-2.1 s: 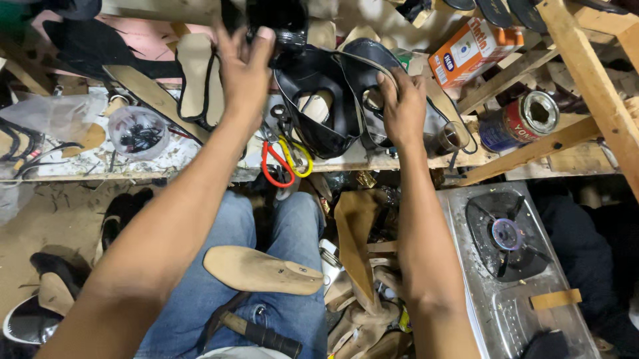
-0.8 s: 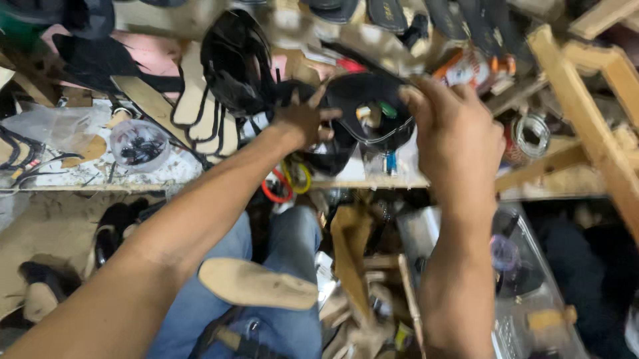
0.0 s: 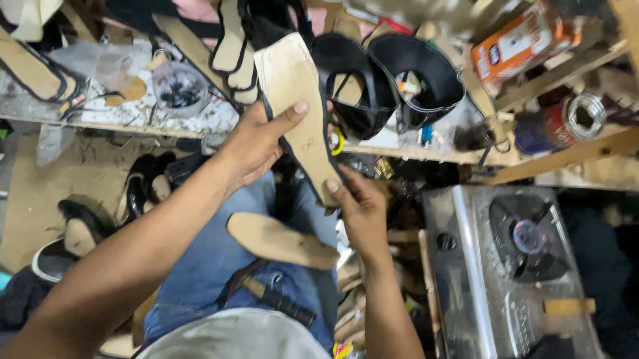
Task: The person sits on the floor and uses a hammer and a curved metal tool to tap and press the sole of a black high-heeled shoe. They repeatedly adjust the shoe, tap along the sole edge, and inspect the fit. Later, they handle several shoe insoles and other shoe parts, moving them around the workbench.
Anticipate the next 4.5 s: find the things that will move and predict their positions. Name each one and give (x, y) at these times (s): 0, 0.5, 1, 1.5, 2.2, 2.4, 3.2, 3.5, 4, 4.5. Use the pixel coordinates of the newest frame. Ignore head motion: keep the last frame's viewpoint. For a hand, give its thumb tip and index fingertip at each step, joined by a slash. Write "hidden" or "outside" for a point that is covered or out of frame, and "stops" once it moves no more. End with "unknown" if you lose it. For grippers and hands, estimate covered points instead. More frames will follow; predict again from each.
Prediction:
black leather shoe upper: (351, 88) (351, 88) (351, 88) (351, 88) (351, 88) (351, 88) (348, 78) (347, 76) (336, 66) (322, 50)
black leather shoe upper: (417, 80) (417, 80) (417, 80) (417, 80) (417, 80) (417, 80) (423, 68) (438, 61) (450, 49) (439, 39)
black insole with gold logo and tan underside: (300, 115) (230, 170) (217, 167) (199, 146) (232, 217) (245, 257) (259, 232) stops
left hand: (305, 102)/(315, 93) (212, 155)/(259, 147) (194, 155)/(260, 162) (183, 158)/(205, 128) (238, 214)/(253, 202) (235, 275)/(237, 249) (380, 129)/(369, 104) (361, 125)/(347, 111) (299, 76)/(307, 79) (261, 45)/(276, 39)
right hand: (331, 177)/(339, 157) (287, 279)/(292, 232) (278, 249)/(286, 219) (254, 235)/(257, 229) (345, 233)/(348, 226) (396, 192)/(408, 171) (443, 93)/(465, 107) (462, 73)/(467, 76) (506, 43)/(497, 43) (515, 28)/(499, 34)

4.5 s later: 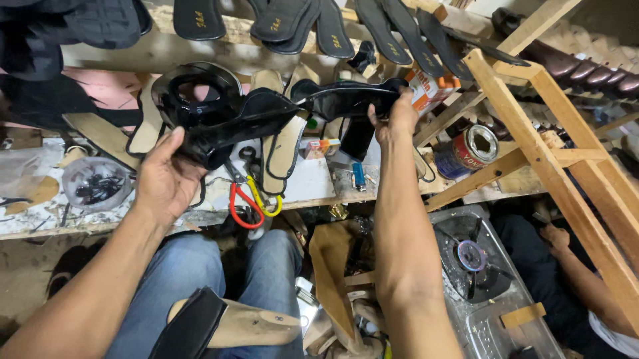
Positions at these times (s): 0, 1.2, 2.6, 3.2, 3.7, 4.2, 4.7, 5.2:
black leather shoe upper: (240, 127) (250, 152) (232, 162) stops
black leather shoe upper: (347, 100) (333, 116) (333, 93) (377, 104) (357, 103) (332, 109) (319, 117) (319, 117)
tan insole with black edging: (266, 84) (266, 84) (274, 81) (258, 87) (253, 87) (261, 129) (169, 197) outside
tan insole with black edging: (285, 142) (285, 142) (295, 128) (288, 118) (284, 86) (279, 99) (276, 160) (214, 152)
left hand: (178, 131)/(193, 123) (240, 178)/(233, 167) (304, 117)/(260, 64) (280, 91)/(265, 78) (242, 62)/(249, 59) (239, 96)/(249, 94) (239, 184)/(254, 171) (70, 223)/(95, 194)
right hand: (404, 85)/(395, 89) (352, 126)/(359, 131) (364, 113)/(365, 92) (414, 116)/(414, 95) (374, 119)/(377, 96) (340, 130)/(340, 107) (264, 217)/(280, 167) (209, 203)/(202, 181)

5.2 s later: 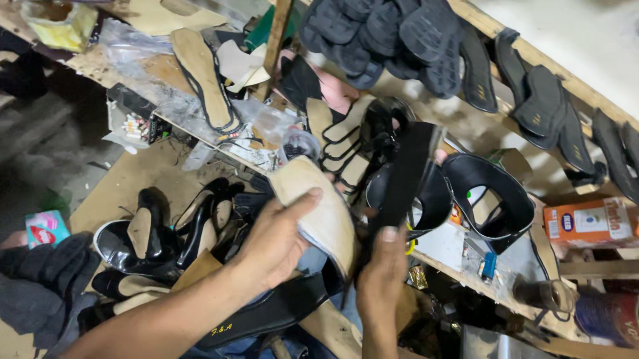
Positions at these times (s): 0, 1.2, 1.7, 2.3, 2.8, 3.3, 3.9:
black leather shoe upper: (489, 199) (489, 199) (489, 199) (485, 198) (459, 190) stops
tan insole with black edging: (316, 214) (266, 193) (205, 140) hidden hidden hidden hidden
tan insole with black edging: (403, 187) (356, 189) (199, 89) hidden hidden hidden hidden
pale tan insole: (486, 207) (486, 207) (486, 207) (486, 207) (486, 207) (496, 198) (512, 253)
left hand: (314, 192)/(327, 179) (247, 179)/(288, 179) (207, 127)/(197, 127) (272, 143)/(264, 126) (330, 202)/(331, 188) (309, 209)/(312, 199) (315, 226)/(320, 220)
right hand: (393, 229)/(388, 206) (315, 247)/(340, 218) (317, 257)/(319, 236) (514, 229)/(550, 232) (498, 224)/(523, 212) (471, 219)/(490, 216) (459, 270)/(469, 260)

